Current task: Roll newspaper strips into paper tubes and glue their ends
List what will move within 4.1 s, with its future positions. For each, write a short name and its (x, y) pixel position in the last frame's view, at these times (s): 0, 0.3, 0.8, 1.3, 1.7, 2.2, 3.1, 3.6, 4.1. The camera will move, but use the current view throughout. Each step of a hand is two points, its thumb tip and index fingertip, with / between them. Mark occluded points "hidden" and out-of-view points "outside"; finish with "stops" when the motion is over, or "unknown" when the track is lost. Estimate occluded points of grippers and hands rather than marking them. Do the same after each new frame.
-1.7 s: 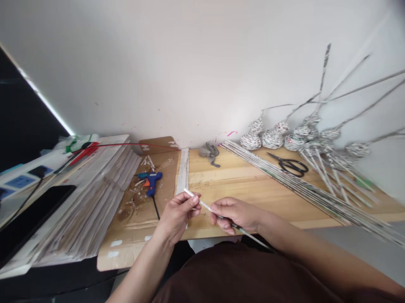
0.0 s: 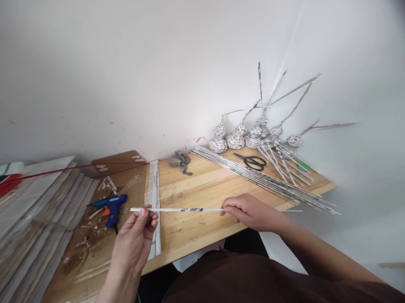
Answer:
rolled newspaper tube: (214, 210) (230, 190) (260, 175) hidden hidden hidden hidden hidden hidden
long newspaper strip with black headline: (153, 196) (153, 196) (153, 196) (153, 196) (153, 196) (149, 205) (152, 196) (168, 201) (169, 206)
left hand: (149, 209)/(149, 208) (157, 213)/(156, 206) (127, 242)/(127, 241) (138, 244)/(140, 242) (130, 258)/(130, 253) (145, 259)/(147, 242) (153, 235)/(159, 231) (160, 215)/(163, 215) (162, 192)/(159, 189)
right hand: (228, 209)/(223, 217) (231, 189)/(231, 195) (232, 163)/(234, 165) (227, 162)/(229, 160) (188, 208)/(188, 209) (158, 233)/(153, 233) (161, 204)/(162, 213) (163, 201)/(169, 202) (169, 187)/(173, 193)

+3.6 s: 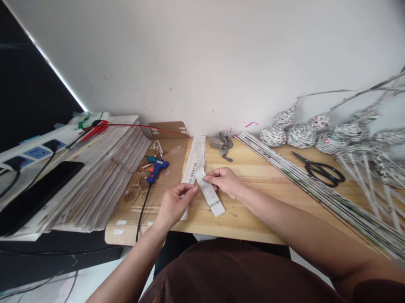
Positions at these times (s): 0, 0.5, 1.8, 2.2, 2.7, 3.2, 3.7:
long newspaper strip with black headline: (204, 179) (203, 184) (207, 187) (215, 187) (206, 199) (207, 204) (202, 199)
newspaper strip with colour pictures: hidden hidden hidden (196, 183) (192, 175) (196, 177) (193, 173)
left hand: (198, 190)/(199, 190) (202, 170)/(199, 166) (205, 172)/(200, 158) (197, 164)/(193, 156) (189, 167)/(184, 158) (198, 182)/(191, 166) (196, 173)/(188, 158)
right hand: (201, 179)/(206, 181) (209, 167)/(211, 174) (204, 169)/(213, 173) (209, 167)/(210, 168) (205, 181)/(202, 182) (203, 188)/(199, 188) (205, 182)/(200, 182)

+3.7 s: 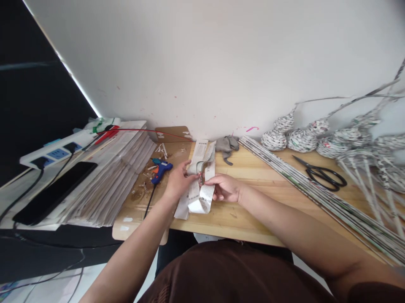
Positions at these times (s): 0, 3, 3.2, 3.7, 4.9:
long newspaper strip with black headline: (204, 200) (218, 227) (218, 228) (218, 227) (214, 221)
newspaper strip with colour pictures: (195, 175) (188, 181) (187, 181) (190, 181) (194, 183)
left hand: (198, 175)/(190, 161) (204, 154)/(202, 145) (202, 155)/(200, 146) (199, 157)/(200, 160) (214, 248)/(219, 242)
right hand: (206, 184)/(202, 183) (211, 175)/(208, 175) (212, 175)/(206, 172) (211, 172)/(208, 171) (216, 162)/(207, 167)

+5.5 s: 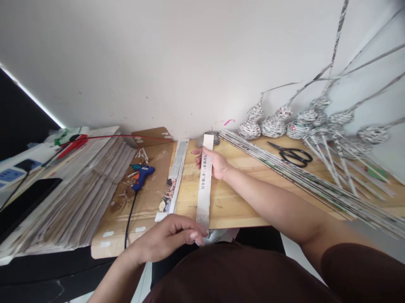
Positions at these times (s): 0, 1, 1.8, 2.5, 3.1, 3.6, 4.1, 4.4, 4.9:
long newspaper strip with black headline: (203, 206) (208, 207) (205, 203) (204, 197) stops
gray cloth rag: (214, 139) (214, 139) (206, 137) (209, 137) (211, 139) (210, 135) (210, 140) stops
left hand: (201, 236)/(210, 244) (194, 248)/(200, 240) (197, 149)/(199, 144) (203, 144)/(205, 145) (207, 141)/(205, 142) (207, 138)/(207, 129) (209, 142)/(208, 144) (209, 133)/(207, 140) (210, 143)/(210, 142)
right hand: (203, 148)/(194, 153) (199, 149)/(191, 158) (204, 150)/(201, 160) (203, 149)/(199, 160) (202, 149)/(197, 161) stops

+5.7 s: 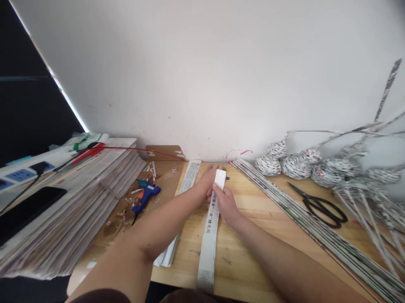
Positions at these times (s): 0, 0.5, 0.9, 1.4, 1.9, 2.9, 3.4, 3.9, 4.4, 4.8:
newspaper strip with colour pictures: (186, 189) (186, 189) (186, 189) hidden hidden (175, 208) (173, 209) (177, 207) (171, 231) (171, 231)
gray cloth rag: (223, 170) (224, 173) (224, 173) (214, 171) stops
left hand: (224, 176)/(225, 174) (221, 175)/(221, 170) (223, 175)/(223, 169) (208, 173)/(203, 164) (198, 176)/(198, 165) (182, 208)/(181, 192) (149, 261)/(160, 234) (176, 258)/(177, 233) (171, 248)/(178, 216) (180, 223)/(189, 201)

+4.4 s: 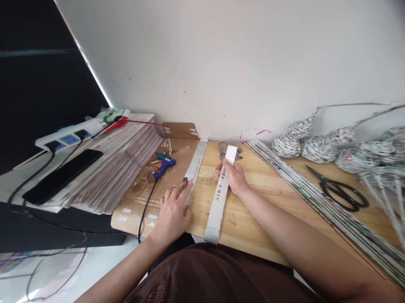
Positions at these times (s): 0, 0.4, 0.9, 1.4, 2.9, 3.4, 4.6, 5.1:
left hand: (185, 206)/(192, 183) (193, 189)/(201, 172) (202, 170)/(206, 162) (207, 158)/(207, 152) (201, 139)/(205, 130) (157, 183)/(160, 170) (216, 149)/(217, 151) (218, 151)/(223, 153)
right hand: (223, 158)/(218, 169) (224, 158)/(219, 169) (224, 158)/(218, 168) (224, 157)/(218, 168) (221, 158)/(218, 168) (222, 158)/(218, 168) (234, 151)/(225, 160) (226, 156)/(229, 148)

